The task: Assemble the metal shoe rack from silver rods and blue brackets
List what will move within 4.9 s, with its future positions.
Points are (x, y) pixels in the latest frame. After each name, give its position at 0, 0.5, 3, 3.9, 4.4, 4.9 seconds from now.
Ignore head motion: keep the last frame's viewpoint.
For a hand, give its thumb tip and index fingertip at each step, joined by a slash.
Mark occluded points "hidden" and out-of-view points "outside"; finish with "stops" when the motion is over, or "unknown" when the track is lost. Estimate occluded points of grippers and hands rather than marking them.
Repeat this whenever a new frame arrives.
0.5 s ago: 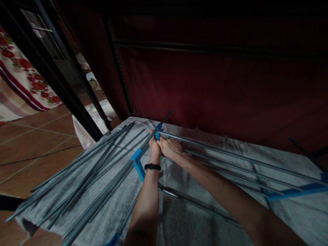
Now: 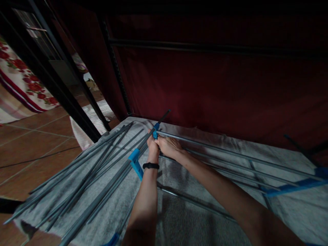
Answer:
metal shoe rack frame with blue brackets: (195, 202) (195, 202) (189, 199) (202, 201) (207, 205) (205, 207)
left hand: (148, 129)/(153, 137) (148, 131)/(156, 137) (153, 134)/(160, 141) (174, 157)/(174, 154) (213, 173)/(217, 169) (211, 170)/(215, 168)
right hand: (157, 141)/(157, 142) (159, 143)/(157, 142) (167, 149)/(165, 143) (248, 203)/(247, 194) (273, 200)/(273, 189) (266, 196)/(265, 186)

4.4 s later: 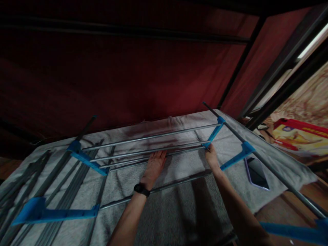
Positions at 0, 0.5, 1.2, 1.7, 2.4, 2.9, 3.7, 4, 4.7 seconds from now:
metal shoe rack frame with blue brackets: (172, 184) (170, 188) (168, 189) (169, 190) (167, 188) (168, 189) (164, 192) (164, 192) (168, 190)
silver metal rod: (161, 149) (162, 148) (160, 148) (160, 149) (159, 147) (159, 146) (154, 148) (154, 147) (159, 144)
silver metal rod: (161, 154) (164, 152) (165, 152) (165, 151) (164, 151) (164, 150) (159, 154) stops
left hand: (164, 159)/(166, 152) (162, 157)/(166, 153) (161, 155)/(165, 151) (162, 155)/(165, 150) (163, 155)/(164, 150) (162, 155)/(164, 150) (152, 162)/(157, 150) (163, 153)/(169, 145) (173, 148)/(181, 142)
right hand: (206, 151)/(205, 144) (202, 151)/(201, 145) (202, 151)/(201, 146) (201, 151)/(201, 146) (205, 147)/(209, 136) unknown

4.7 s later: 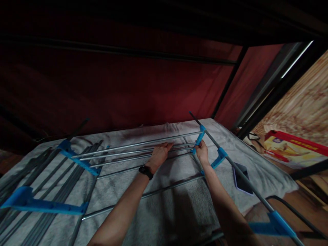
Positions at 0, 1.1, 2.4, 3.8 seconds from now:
left hand: (166, 151)/(173, 145) (165, 149)/(173, 143) (165, 149)/(174, 142) (96, 182)/(83, 176)
right hand: (196, 146)/(195, 141) (195, 142)/(195, 142) (196, 142)/(195, 142) (192, 154)/(193, 151)

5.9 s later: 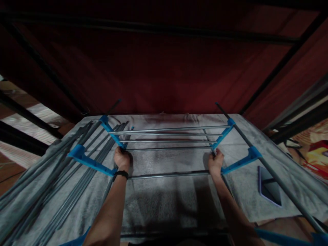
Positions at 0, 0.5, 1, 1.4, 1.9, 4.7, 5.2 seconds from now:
right hand: (211, 155)/(214, 149) (169, 152)/(166, 149) (167, 151)/(165, 150) (167, 151)/(165, 150) (167, 151)/(165, 149) (215, 153)/(215, 146) (215, 153)/(214, 145)

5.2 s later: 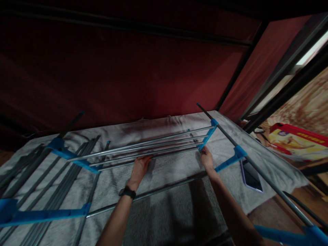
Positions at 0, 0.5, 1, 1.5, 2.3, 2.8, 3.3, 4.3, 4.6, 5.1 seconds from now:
metal shoe rack frame with blue brackets: (164, 187) (164, 187) (165, 188) (164, 188) (153, 200) (150, 204) (147, 204) (143, 206) stops
silver metal rod: (156, 144) (156, 144) (156, 144) (156, 144) (156, 144) (148, 139) (149, 139) (156, 144) stops
left hand: (150, 160)/(154, 158) (150, 160)/(153, 158) (150, 160)/(153, 159) (151, 160)/(155, 158) (81, 180)/(72, 176) (77, 160)/(63, 152) (67, 156)/(69, 155) (59, 154)/(70, 154) (60, 154)/(71, 154) (63, 154)/(72, 151)

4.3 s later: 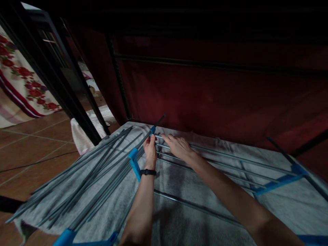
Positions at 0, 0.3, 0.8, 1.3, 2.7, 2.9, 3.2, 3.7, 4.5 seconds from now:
metal shoe rack frame with blue brackets: (190, 205) (190, 203) (189, 203) (189, 202) (196, 203) (195, 202) (196, 203) stops
left hand: (153, 135)/(155, 137) (153, 135)/(155, 138) (155, 136)/(156, 136) (156, 136)/(157, 137) (157, 138)/(157, 136) (155, 145)/(153, 141) (176, 163)/(177, 162) (192, 170)/(193, 169) (192, 170)/(194, 169)
right hand: (171, 142)/(162, 136) (172, 142)/(163, 136) (171, 141)/(163, 135) (171, 142)/(163, 135) (209, 184)/(202, 171) (239, 200)/(233, 186) (259, 205)/(264, 194) (256, 201)/(257, 191) (256, 200)/(256, 191)

